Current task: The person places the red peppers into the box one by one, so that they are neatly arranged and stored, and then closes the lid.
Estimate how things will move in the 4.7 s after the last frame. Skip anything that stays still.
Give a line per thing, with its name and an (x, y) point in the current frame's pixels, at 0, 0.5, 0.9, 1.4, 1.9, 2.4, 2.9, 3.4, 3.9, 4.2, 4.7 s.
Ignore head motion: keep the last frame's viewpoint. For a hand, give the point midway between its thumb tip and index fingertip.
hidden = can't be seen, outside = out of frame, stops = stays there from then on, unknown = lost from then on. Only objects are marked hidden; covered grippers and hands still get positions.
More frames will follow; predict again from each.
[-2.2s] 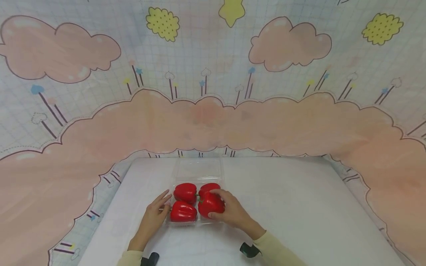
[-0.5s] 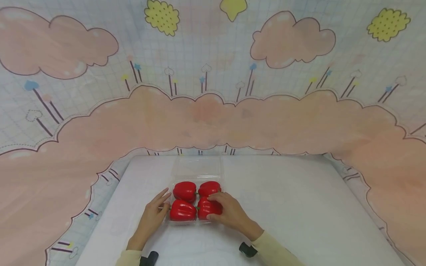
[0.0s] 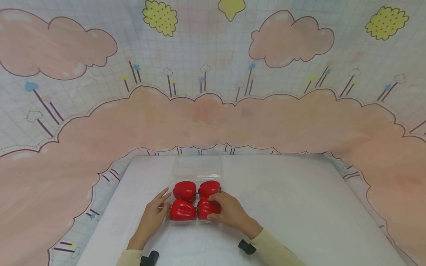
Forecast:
right hand: (204, 208) (207, 205) (211, 196) (219, 179) (221, 172) (219, 170) stops

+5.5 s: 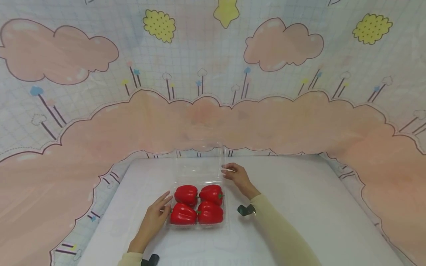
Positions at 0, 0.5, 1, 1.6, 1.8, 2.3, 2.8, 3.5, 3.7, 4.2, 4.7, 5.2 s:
clear plastic clamshell box: (198, 198) (199, 198) (198, 198) (198, 198) (198, 198) (197, 198) (197, 199) (197, 201) (197, 200) (198, 195) (199, 189) (199, 185)
left hand: (168, 201) (167, 199) (158, 177) (158, 155) (160, 154) (160, 158) (160, 165) (162, 177) (162, 179) (163, 181) (166, 182) (168, 186)
right hand: (219, 170) (219, 171) (220, 172) (220, 175) (220, 175) (223, 173) (227, 166) (222, 177) (221, 178) (221, 178) (221, 180) (221, 183)

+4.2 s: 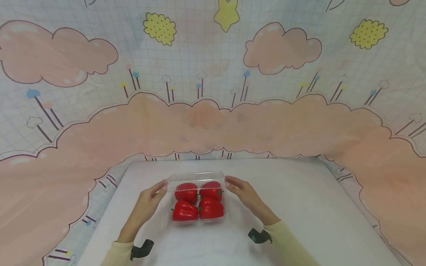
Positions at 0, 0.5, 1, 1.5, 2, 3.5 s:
clear plastic clamshell box: (198, 199) (198, 193) (199, 189) stops
left hand: (162, 184) (165, 185) (167, 190) (167, 193) (167, 196) (166, 199)
right hand: (221, 181) (220, 183) (220, 186) (220, 189) (221, 192) (221, 195)

